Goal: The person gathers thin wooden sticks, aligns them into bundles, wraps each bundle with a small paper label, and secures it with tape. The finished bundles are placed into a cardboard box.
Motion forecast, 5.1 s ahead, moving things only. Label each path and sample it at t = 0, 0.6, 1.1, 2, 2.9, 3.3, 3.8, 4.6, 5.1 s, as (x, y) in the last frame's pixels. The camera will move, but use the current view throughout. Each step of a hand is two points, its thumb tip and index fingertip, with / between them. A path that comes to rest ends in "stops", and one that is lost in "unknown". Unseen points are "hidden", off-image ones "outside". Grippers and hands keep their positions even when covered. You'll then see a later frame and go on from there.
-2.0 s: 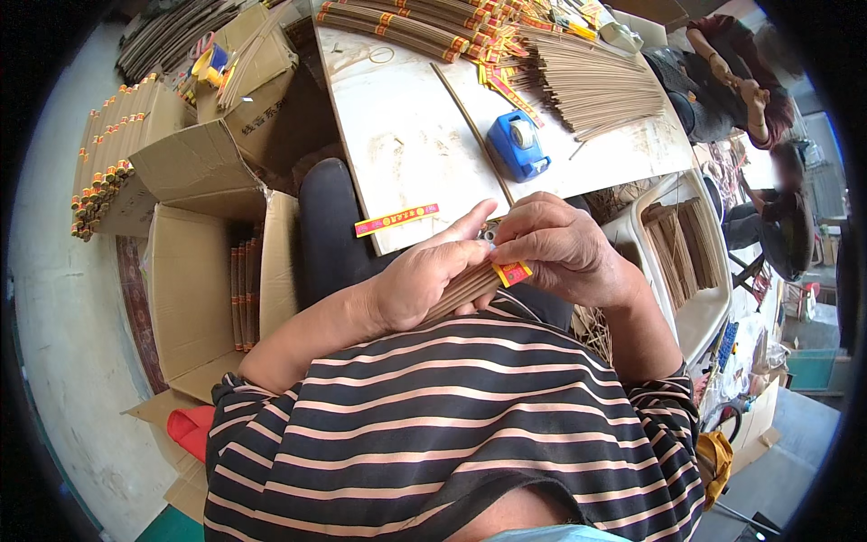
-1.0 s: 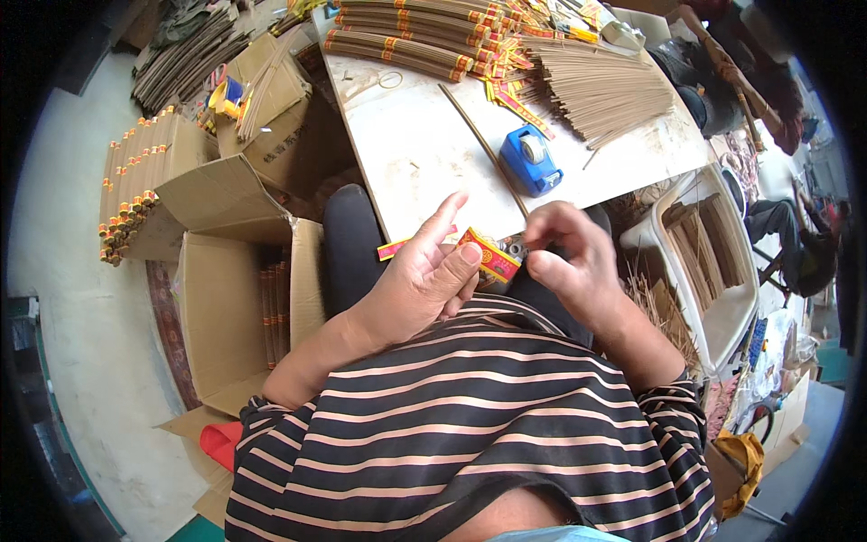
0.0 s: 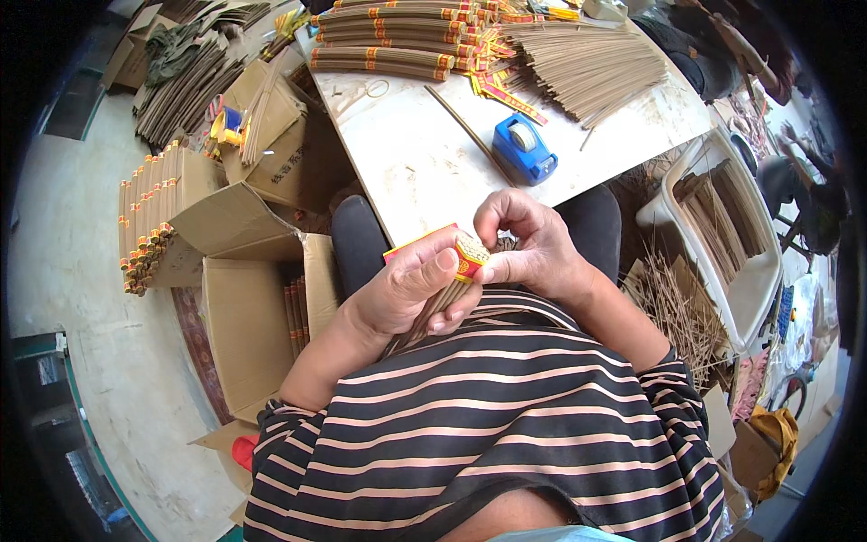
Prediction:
labelled bundle of sticks: (433, 306) (444, 305) (464, 292) (454, 210) (459, 213) (460, 215) (450, 211) (435, 276) (433, 277)
red and yellow paper label: (467, 260) (476, 256) (488, 250) (509, 108) (515, 114) (515, 113) (500, 94) (505, 169) (506, 173)
left hand: (444, 245)/(485, 262) (472, 270)/(490, 256) (478, 253)/(495, 272) (509, 102)/(512, 122) (518, 111)/(518, 129) (517, 112)/(516, 132) (497, 88)/(509, 105) (520, 184)/(531, 180) (524, 188)/(526, 191)
right hand: (474, 272)/(477, 249) (472, 288)/(484, 245) (491, 275)/(501, 235) (532, 154)/(537, 155) (554, 176)/(551, 182) (550, 178)/(550, 185) (579, 164)/(578, 176) (524, 179)/(526, 185) (521, 187)/(530, 188)

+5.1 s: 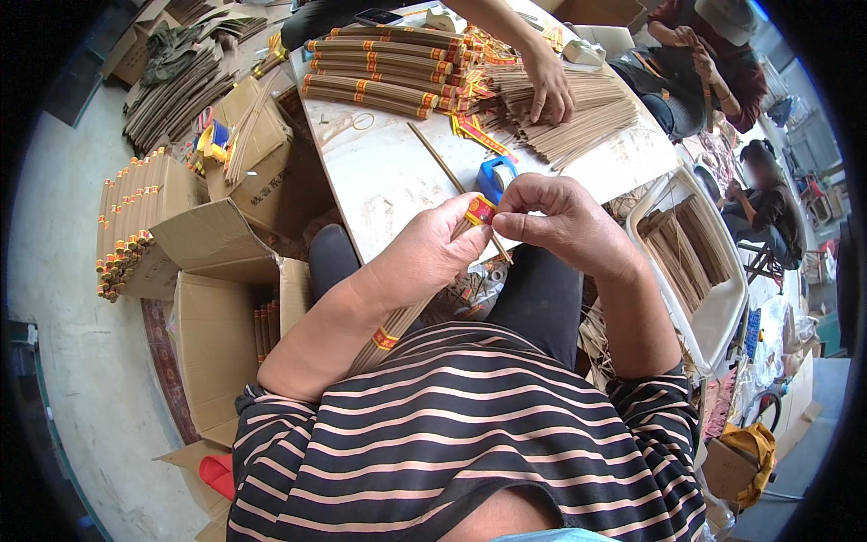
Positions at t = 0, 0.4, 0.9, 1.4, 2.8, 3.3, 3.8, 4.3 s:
labelled bundle of sticks: (410, 304) (413, 304) (413, 306) (412, 307) (433, 301) (425, 296) (428, 290) (439, 296)
red and yellow paper label: (481, 211) (478, 212) (476, 211) (475, 212) (479, 220) (468, 218) (468, 230) (475, 249)
left hand: (496, 225)/(497, 228) (488, 230)/(491, 221) (488, 229)/(494, 225) (489, 230)/(489, 220) (472, 211)/(496, 226) (452, 201)/(483, 216) (449, 207)/(482, 191) (462, 214)/(499, 192)
right hand: (494, 224)/(502, 226) (484, 221)/(500, 225) (488, 215)/(496, 226) (485, 215)/(495, 227) (485, 237)/(503, 222) (480, 234)/(481, 236) (476, 246)/(484, 244) (479, 262)/(498, 251)

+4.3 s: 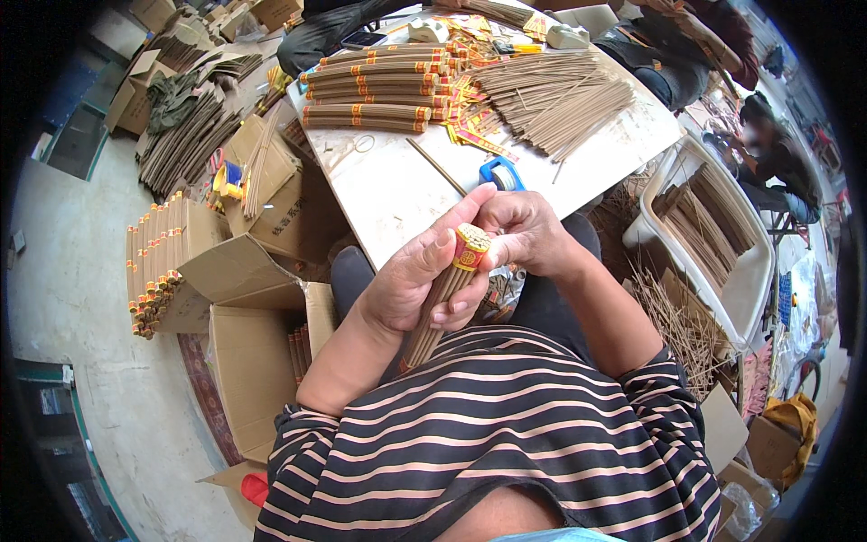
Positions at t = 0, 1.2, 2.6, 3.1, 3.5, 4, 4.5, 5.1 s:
labelled bundle of sticks: (439, 301) (356, 172) (340, 227) (279, 269) (255, 298) (266, 289) (270, 298) (204, 356)
red and yellow paper label: (469, 252) (308, 119) (241, 165) (171, 221) (160, 271) (183, 267) (184, 268) hidden
left hand: (445, 220)/(488, 193) (329, 129)/(329, 120) (323, 185)/(337, 202) (232, 227)/(257, 229) (214, 269)/(232, 264) (270, 275)/(266, 269) (258, 275)/(258, 275) (183, 330)/(181, 323)
right hand: (474, 264)/(494, 250) (488, 198)/(506, 221) (382, 300)/(404, 293) (339, 328)/(364, 322) (313, 353)/(323, 330) (333, 341)/(338, 327) (326, 349)/(336, 339) (326, 324)/(332, 308)

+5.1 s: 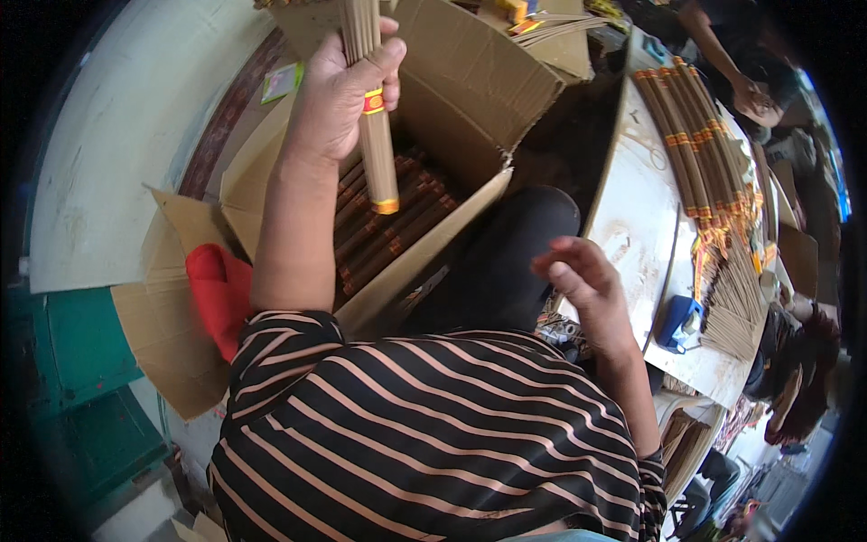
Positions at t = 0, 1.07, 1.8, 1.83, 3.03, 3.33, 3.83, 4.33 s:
labelled bundle of sticks: (373, 100) (382, 226) (394, 242) stops
left hand: (401, 45)/(395, 34) (386, 249)/(387, 245) (393, 281)/(391, 279) (394, 278)/(391, 275) (386, 272)/(384, 270) (390, 272)/(388, 269) (397, 267)/(396, 262) (398, 269)/(394, 264)
right hand: (555, 267)/(552, 247) (612, 279)/(609, 280) (608, 265)/(606, 268) (609, 266)/(607, 269) (617, 265)/(614, 269) (616, 266)/(613, 270) (618, 270)/(616, 276) (623, 272)/(620, 277)

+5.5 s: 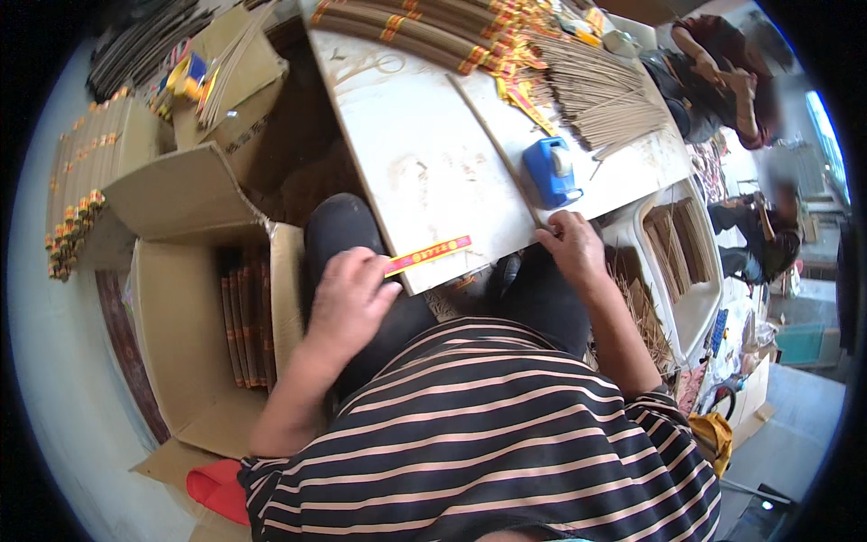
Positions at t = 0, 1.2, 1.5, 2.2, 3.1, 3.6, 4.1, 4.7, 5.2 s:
pair of thin wooden sticks: (500, 156) (501, 136) (462, 125) (466, 121) (477, 114) (485, 125) (487, 133) (473, 133) (504, 155)
few thin wooden sticks: hidden hidden hidden hidden (551, 289) (539, 269) (549, 250) (650, 261) (680, 241)
left hand: (385, 287)/(377, 260) (544, 178)/(542, 179) (495, 124)/(493, 126) (470, 133)/(458, 118) (467, 131)/(459, 119) (475, 131)/(467, 117) (484, 129)/(468, 117) (472, 142)/(455, 124) (490, 167)/(460, 142)
right hand: (543, 231)/(554, 224) (542, 256)/(544, 251) (626, 237)/(622, 240) (528, 234)/(528, 222) (551, 237)/(550, 235) (549, 281)/(547, 283) (563, 277)/(563, 275) (654, 284)/(650, 287) (681, 287)/(667, 287)

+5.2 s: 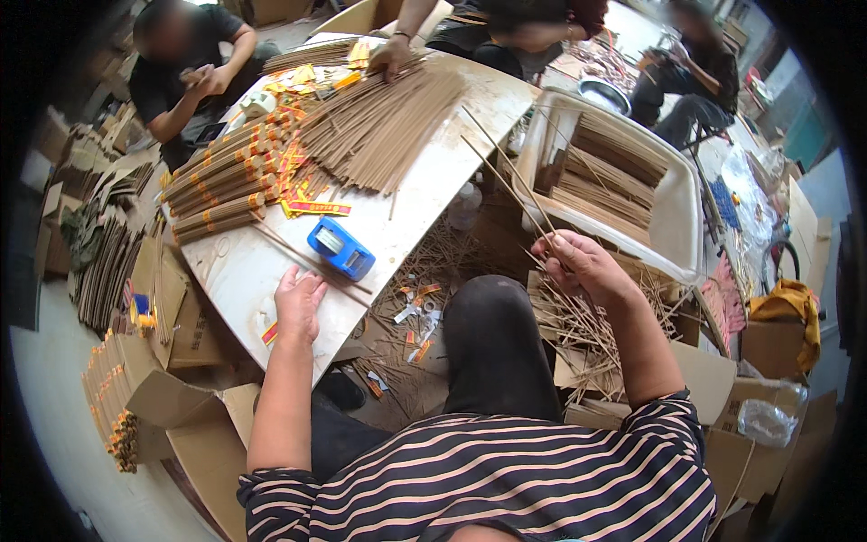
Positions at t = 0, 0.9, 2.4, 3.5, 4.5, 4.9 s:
red and yellow paper label: (274, 332) (274, 332) (274, 332) (274, 322) (301, 298) (301, 298)
red and yellow paper label: hidden hidden hidden hidden (311, 315) (348, 293)
few thin wooden sticks: (519, 190) (442, 152) hidden hidden hidden hidden
handful of unwrapped sticks: hidden hidden (420, 121) (263, 103) (176, 223) (199, 229)
left hand: (312, 276)/(295, 266) (289, 276)/(279, 260) (285, 278)/(282, 266) (307, 310)/(300, 294) (325, 318)/(308, 300) (367, 305)/(343, 277)
right hand: (552, 238)/(539, 251) (439, 140)/(416, 128) (421, 131)/(403, 121) (214, 51)/(237, 48) (168, 250)/(174, 243) (191, 256)/(197, 249)

